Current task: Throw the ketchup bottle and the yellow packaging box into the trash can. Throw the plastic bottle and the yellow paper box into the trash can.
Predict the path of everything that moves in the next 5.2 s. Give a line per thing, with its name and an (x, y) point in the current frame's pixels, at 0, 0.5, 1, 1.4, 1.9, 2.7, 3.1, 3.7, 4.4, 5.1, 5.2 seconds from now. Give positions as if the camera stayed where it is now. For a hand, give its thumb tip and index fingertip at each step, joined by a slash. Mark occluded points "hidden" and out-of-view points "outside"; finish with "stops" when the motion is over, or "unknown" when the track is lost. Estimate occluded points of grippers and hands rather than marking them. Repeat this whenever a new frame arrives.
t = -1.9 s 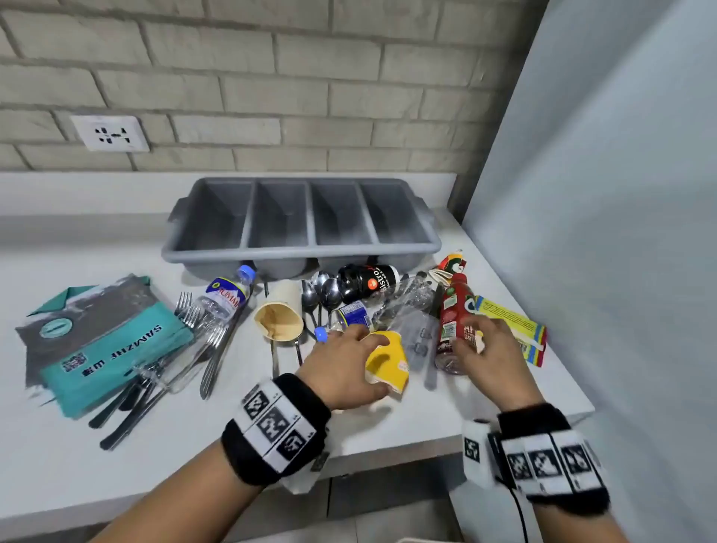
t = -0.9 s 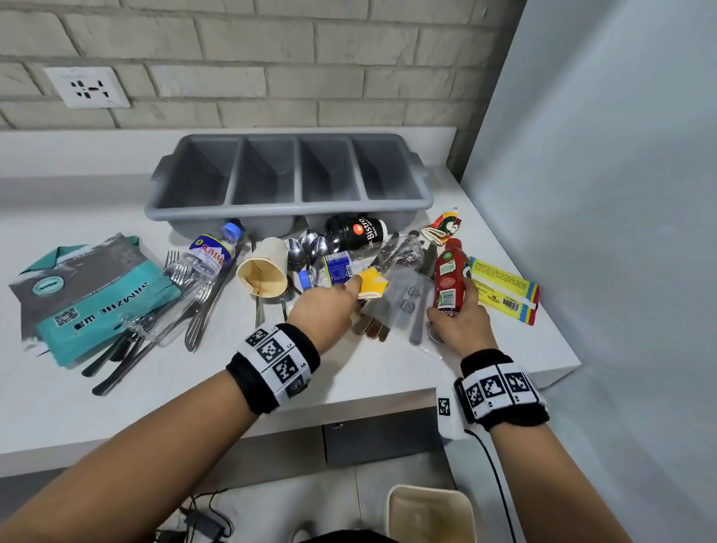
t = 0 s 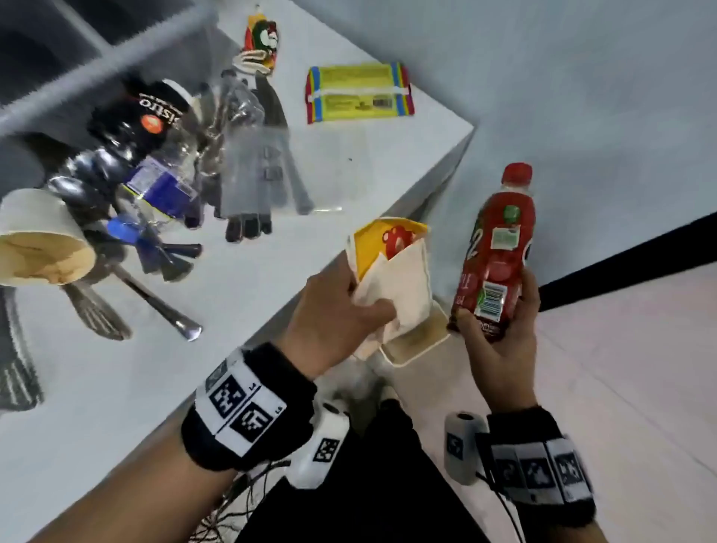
red plastic bottle: (495, 255) (431, 346) (424, 333) (409, 334) stops
yellow and white paper box: (390, 274) (407, 325) (413, 324) stops
crushed clear plastic bottle: (179, 168) (179, 168) (179, 168) (179, 168) (179, 168) (224, 103) (217, 113) (219, 94) (456, 293) (408, 331) (409, 332)
flat yellow packet with striped ends: (358, 92) (358, 92) (358, 92) (358, 92) (358, 92) (343, 87) (342, 90) (380, 94) (491, 321) (428, 350) (427, 348)
left hand: (396, 310)/(390, 283) (419, 335)/(407, 322) (422, 332)/(412, 320) (419, 314)/(420, 309) (445, 260)/(457, 252) (221, 148)/(182, 98) (168, 172)/(170, 106) (221, 144)/(183, 68) (445, 313)/(436, 272) (411, 341)/(401, 330) (413, 340)/(404, 330)
right hand: (461, 319)/(516, 272) (429, 354)/(445, 340) (425, 333)/(432, 332) (446, 324)/(443, 320) (482, 265)/(475, 255) (373, 108)/(372, 84) (367, 110)/(376, 90) (372, 99)/(399, 60) (511, 324)/(520, 307) (438, 350)/(438, 345) (436, 346)/(436, 341)

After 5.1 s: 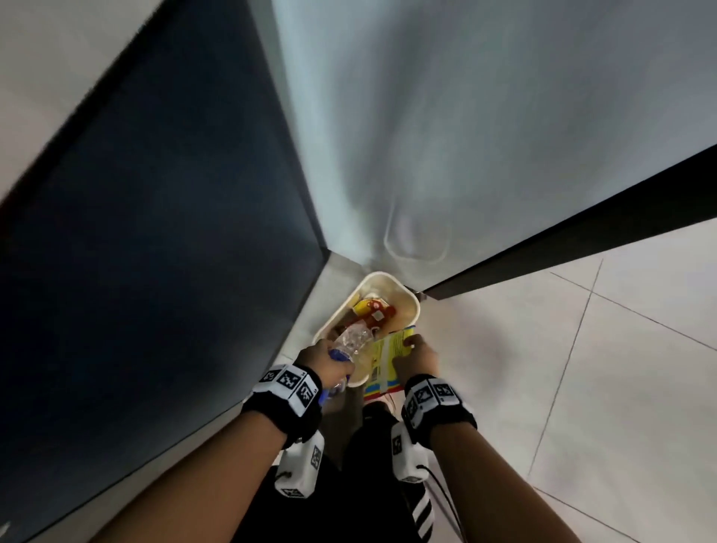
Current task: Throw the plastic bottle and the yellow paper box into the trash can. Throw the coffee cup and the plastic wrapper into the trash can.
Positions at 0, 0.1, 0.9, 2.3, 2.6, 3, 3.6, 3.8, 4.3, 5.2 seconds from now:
crushed clear plastic bottle: (348, 345) (352, 342) (321, 507) hidden hidden hidden hidden hidden hidden hidden
flat yellow packet with striped ends: (388, 362) (388, 355) (401, 500) hidden hidden hidden hidden hidden hidden hidden
small colorful snack wrapper: hidden hidden hidden hidden hidden hidden hidden hidden (456, 346) (401, 315)
left hand: (353, 368)/(336, 347) (359, 359)/(344, 341) (263, 325)/(295, 286) unknown
right hand: (403, 359)/(402, 347) (400, 349)/(399, 337) (451, 211)/(406, 160) unknown

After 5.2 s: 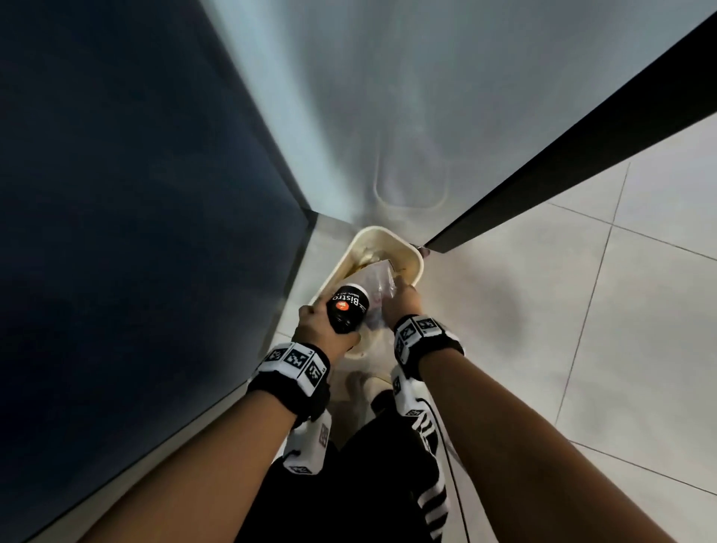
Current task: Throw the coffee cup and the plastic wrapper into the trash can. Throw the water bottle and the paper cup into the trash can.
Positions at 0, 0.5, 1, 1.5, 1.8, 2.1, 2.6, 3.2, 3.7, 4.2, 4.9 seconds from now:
clear plastic wrapper: (374, 286) (372, 275) (364, 297) (364, 297) (364, 297) hidden hidden hidden hidden hidden hidden
small colorful snack wrapper: (398, 268) (398, 270) (389, 302) (389, 302) (389, 302) hidden hidden hidden hidden hidden hidden
water bottle with blue cap: hidden hidden hidden hidden hidden hidden hidden hidden hidden (330, 327) (353, 272)
stained white paper cup: hidden hidden hidden hidden hidden hidden hidden hidden hidden (414, 304) (387, 270)
left hand: (357, 336)/(328, 294) (337, 311)/(319, 290) (273, 308)/(280, 285) unknown
right hand: (386, 294)/(391, 282) (384, 276)/(394, 263) (362, 272)/(353, 254) unknown

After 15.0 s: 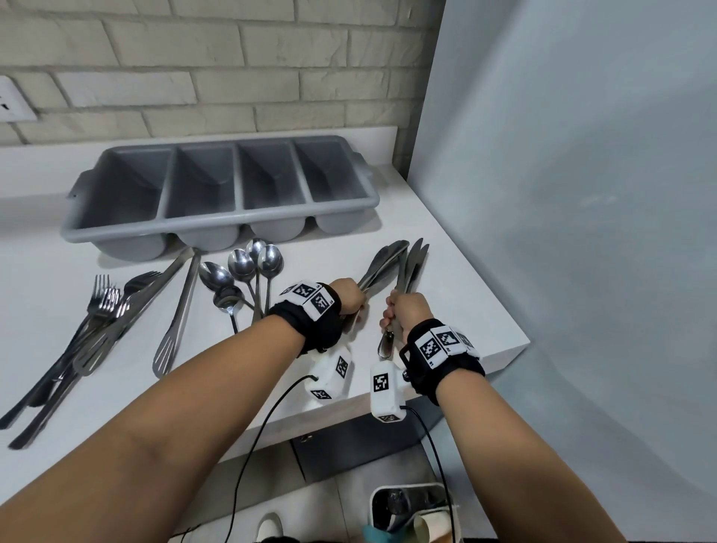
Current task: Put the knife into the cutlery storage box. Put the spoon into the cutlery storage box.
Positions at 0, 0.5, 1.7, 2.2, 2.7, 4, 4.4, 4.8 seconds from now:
bunch of table knives: (394, 282) (292, 206) (133, 205) (138, 204) stops
bunch of metal spoons: (243, 280) (243, 280) (243, 280) (243, 280) (242, 280) (246, 283) (251, 284) (259, 282)
metal tongs: (159, 310) (159, 310) (159, 310) (159, 310) (185, 294) (187, 297) (196, 299) (194, 297)
left hand: (360, 301)/(363, 316) (282, 227)/(285, 238) (103, 187)/(114, 197) (136, 184)/(149, 181) (207, 290)/(181, 263) (200, 353)/(167, 340) (211, 341)/(156, 309) (211, 342)/(161, 313)
right hand: (395, 301)/(391, 300) (299, 237)/(297, 229) (138, 193)/(132, 196) (170, 198)/(161, 186) (220, 320)/(270, 298) (273, 300)/(275, 297) (221, 343)/(282, 305) (291, 309)/(295, 304)

